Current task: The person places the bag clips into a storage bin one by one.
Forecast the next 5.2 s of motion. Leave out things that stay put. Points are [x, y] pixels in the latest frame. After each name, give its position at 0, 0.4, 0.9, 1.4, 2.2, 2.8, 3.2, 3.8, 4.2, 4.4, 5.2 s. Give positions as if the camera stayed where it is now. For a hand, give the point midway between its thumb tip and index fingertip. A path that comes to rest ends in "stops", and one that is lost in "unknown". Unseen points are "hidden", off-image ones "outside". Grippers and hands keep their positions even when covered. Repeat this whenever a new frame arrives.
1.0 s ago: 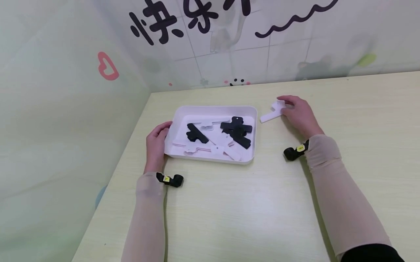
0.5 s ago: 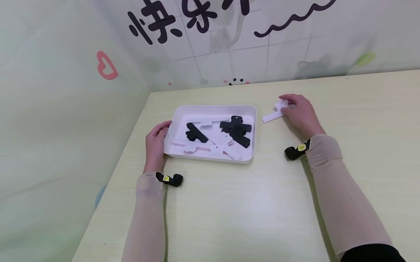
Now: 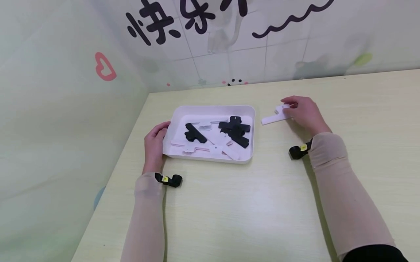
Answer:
long white bag clip: [279, 116] [281, 114] [281, 115] [275, 108] [247, 110] [219, 121] [213, 130] [215, 134] [213, 132] [213, 132] [209, 132]
right hand: [276, 105] [277, 106] [276, 106] [271, 99] [244, 102] [219, 115] [212, 124] [213, 130] [212, 128] [211, 128] [209, 131]

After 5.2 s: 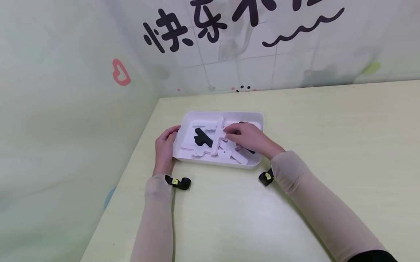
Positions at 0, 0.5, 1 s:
left hand: [172, 129] [173, 129] [182, 123]
right hand: [218, 135] [222, 131] [261, 118]

